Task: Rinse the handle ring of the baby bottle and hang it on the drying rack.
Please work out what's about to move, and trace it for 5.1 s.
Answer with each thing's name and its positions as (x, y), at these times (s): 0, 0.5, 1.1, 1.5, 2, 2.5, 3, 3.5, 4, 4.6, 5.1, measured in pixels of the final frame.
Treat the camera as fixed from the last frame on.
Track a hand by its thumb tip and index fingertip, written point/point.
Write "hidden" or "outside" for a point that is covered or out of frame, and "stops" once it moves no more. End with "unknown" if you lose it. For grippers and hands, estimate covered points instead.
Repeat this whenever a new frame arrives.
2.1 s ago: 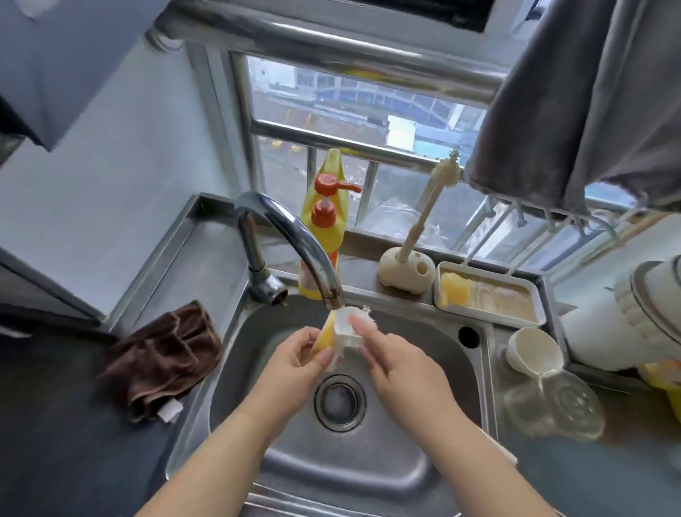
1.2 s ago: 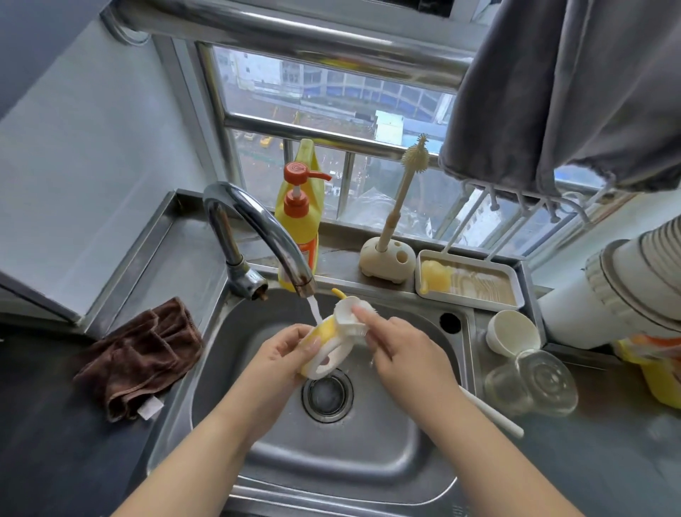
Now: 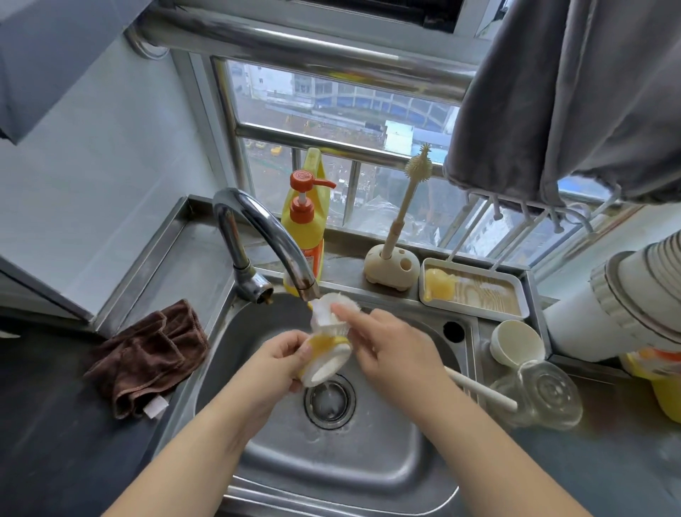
yellow and white bottle handle ring: (323, 358) (309, 351) (312, 343) (328, 355) (310, 338) (315, 335) (312, 344) (309, 340) (309, 341) (324, 356) (311, 339)
white long-handled bottle brush: (334, 317) (333, 333) (346, 328) (348, 311) (347, 314) (345, 312) (347, 322) (343, 313) (345, 322) (354, 315) (337, 315)
left hand: (315, 345)/(323, 356) (302, 339)/(319, 337) (300, 325)/(317, 330) (294, 329)/(313, 347) (320, 354)/(299, 345) (325, 366)/(297, 358) (310, 332)/(321, 331) (305, 327)/(304, 341) (303, 329)/(311, 336) (305, 350)/(313, 344) (319, 357)/(304, 336)
right hand: (345, 327)/(327, 296) (345, 349)/(327, 316) (352, 341)/(338, 309) (345, 353)/(334, 291) (338, 344)/(340, 295) (352, 325)/(339, 296) (353, 337)/(341, 312) (351, 325)/(338, 295) (352, 336)/(339, 308) (337, 355)/(336, 309) (337, 340)/(332, 289)

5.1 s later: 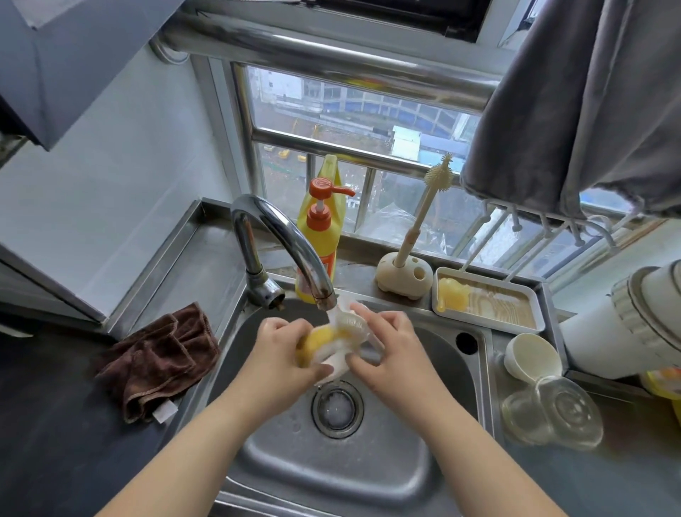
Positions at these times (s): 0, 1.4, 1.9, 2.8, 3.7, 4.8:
yellow and white bottle handle ring: (326, 349) (327, 370) (322, 361) (330, 365) (333, 385) (320, 357)
white long-handled bottle brush: (352, 325) (345, 316) (363, 343) (372, 347) (357, 335) (334, 368)
left hand: (333, 367)/(319, 346) (341, 354)/(338, 359) (305, 332)/(325, 341) (310, 349)/(308, 355) (341, 382)/(348, 357) (326, 354)/(329, 330)
right hand: (352, 351)/(348, 299) (345, 329)/(344, 293) (351, 364)/(355, 325) (345, 380)/(352, 336) (341, 360)/(339, 328) (361, 384)/(328, 359)

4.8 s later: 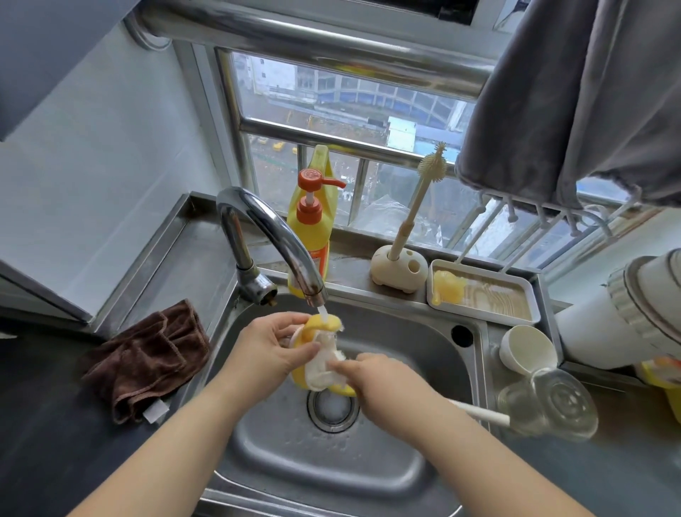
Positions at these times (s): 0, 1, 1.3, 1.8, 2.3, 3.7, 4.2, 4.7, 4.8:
yellow and white bottle handle ring: (313, 354) (323, 349) (326, 353) (328, 361) (329, 364) (323, 346) (327, 339) (330, 332) (331, 334)
white long-handled bottle brush: (328, 365) (340, 352) (329, 381) (335, 381) (344, 386) (349, 344) (344, 359) (353, 345) (341, 363)
left hand: (318, 350)/(321, 326) (330, 341)/(332, 325) (324, 349)/(326, 327) (321, 360)/(310, 350) (318, 362)/(321, 353) (320, 351)/(326, 325) (324, 347)/(326, 316) (334, 339)/(331, 316) (330, 343)/(323, 310)
right hand: (355, 380)/(321, 355) (369, 370)/(339, 339) (339, 383)/(319, 371) (325, 388)/(329, 372) (358, 400)/(343, 368) (380, 378)/(363, 355) (367, 373)/(354, 384) (380, 368)/(366, 363) (363, 375)/(354, 399)

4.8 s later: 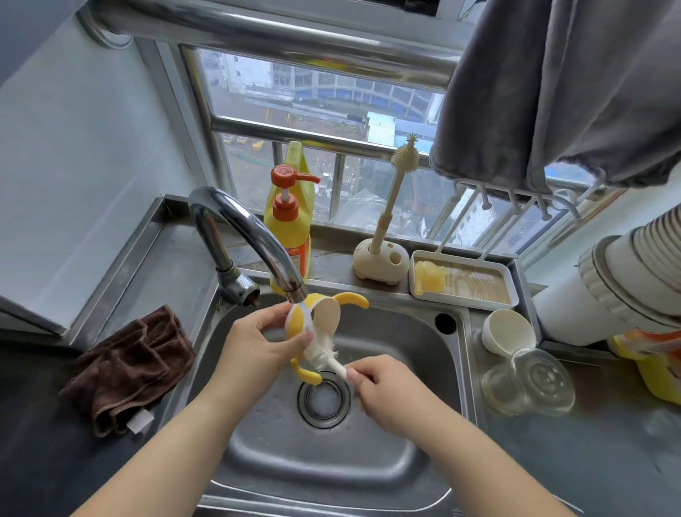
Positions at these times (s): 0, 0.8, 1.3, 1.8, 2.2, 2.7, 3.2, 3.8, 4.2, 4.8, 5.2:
yellow and white bottle handle ring: (314, 329) (312, 348) (314, 353) (324, 361) (325, 356) (380, 369) (470, 302) (472, 213) (473, 204) (467, 209) (465, 207)
white long-handled bottle brush: (326, 358) (337, 339) (331, 371) (347, 350) (355, 374) (408, 329) (500, 257) (540, 210) (552, 218) (538, 240) (546, 302)
left hand: (314, 339)/(305, 306) (321, 326)/(314, 341) (309, 329)/(313, 345) (315, 335)/(320, 353) (336, 344)/(324, 353) (379, 420)/(378, 375) (453, 306)/(428, 295) (462, 229)/(450, 230) (466, 213)/(449, 219) (457, 223)/(439, 225) (494, 332)/(496, 316)
right hand: (349, 368)/(340, 393) (389, 377)/(370, 364) (369, 385)/(366, 394) (391, 406)/(384, 380) (383, 390)/(382, 406) (401, 359)/(416, 389) (479, 305)/(492, 312) (536, 240)/(530, 240) (551, 252)/(550, 252) (536, 274)/(535, 277) (564, 342)/(556, 332)

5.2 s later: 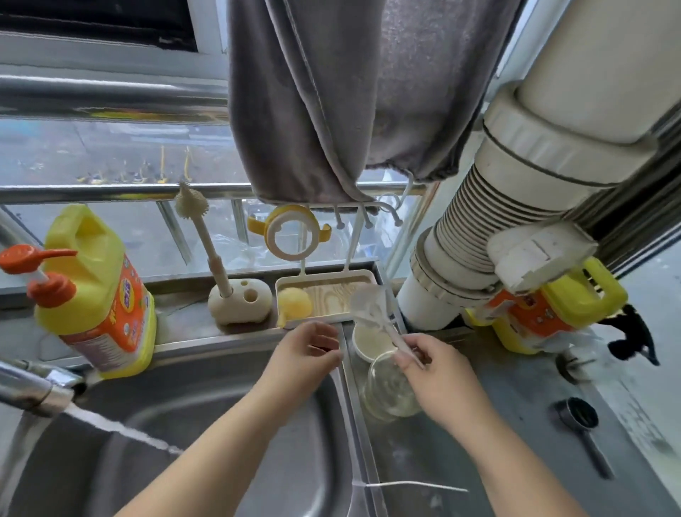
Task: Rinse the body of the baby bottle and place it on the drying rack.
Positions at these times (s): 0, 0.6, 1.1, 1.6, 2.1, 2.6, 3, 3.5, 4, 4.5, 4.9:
white long-handled bottle brush: (375, 311) (456, 395) (217, 397) (154, 392) (142, 461) (121, 447) (158, 429) (185, 407) (186, 433) (158, 413) (134, 444)
clear baby bottle body: (392, 387) (402, 390) (172, 462) (123, 469) (119, 463) (133, 455) (129, 454) (133, 443) (112, 452) (136, 455) (100, 477)
left hand: (341, 353)/(339, 337) (424, 418)/(390, 334) (200, 485)/(149, 408) outside/(106, 435) (149, 502)/(105, 418) (160, 493)/(110, 415) (157, 489)/(108, 413) (160, 480)/(107, 412) (131, 473)/(82, 406) (146, 490)/(92, 430) outside/(75, 451)
right hand: (396, 347)/(388, 339) (465, 448)/(463, 439) (232, 438)/(228, 432) (146, 452)/(145, 474) (167, 451)/(205, 473) (148, 431)/(190, 439) (181, 409)/(220, 420) (211, 408)/(226, 445) (215, 430)/(229, 467) (187, 419)/(211, 449) (171, 433)/(202, 461)

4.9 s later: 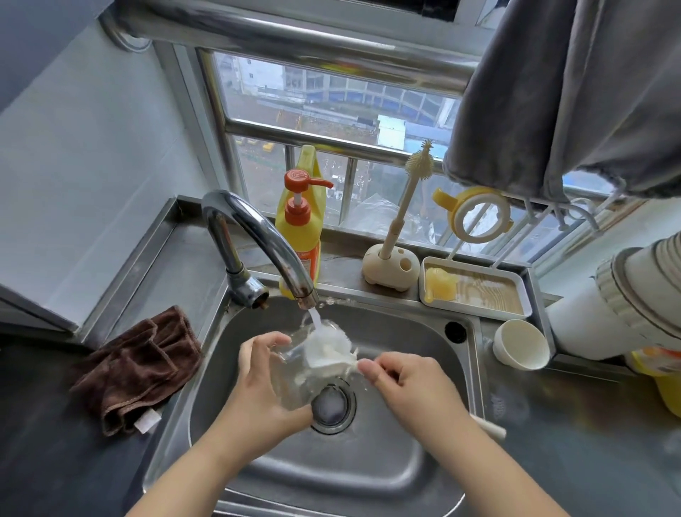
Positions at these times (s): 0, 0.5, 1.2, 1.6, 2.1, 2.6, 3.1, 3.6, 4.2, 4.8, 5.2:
white long-handled bottle brush: (331, 354) (326, 332) (347, 318) (342, 328) (368, 342) (354, 316) (344, 334) (363, 330) (337, 326) (360, 335) (353, 323)
clear baby bottle body: (303, 370) (308, 372) (318, 375) (330, 365) (328, 364) (328, 360) (323, 361) (329, 365) (334, 370) (320, 357) (336, 366)
left hand: (319, 412)/(297, 342) (317, 416)/(298, 345) (315, 366)/(309, 350) (339, 394)/(312, 330) (331, 401)/(317, 333) (324, 368)/(307, 338) (334, 395)/(309, 326) (320, 412)/(319, 334) (320, 335)/(332, 352) (326, 396)/(311, 323) (333, 408)/(326, 333)
right hand: (361, 356)/(382, 389) (354, 342)/(366, 370) (344, 349)/(357, 374) (365, 345)/(380, 372) (388, 347)/(405, 379) (357, 349)/(377, 375) (367, 345)/(389, 373) (389, 332)/(404, 362) (359, 339)/(363, 366) (379, 333)/(390, 348) (375, 334)/(386, 358)

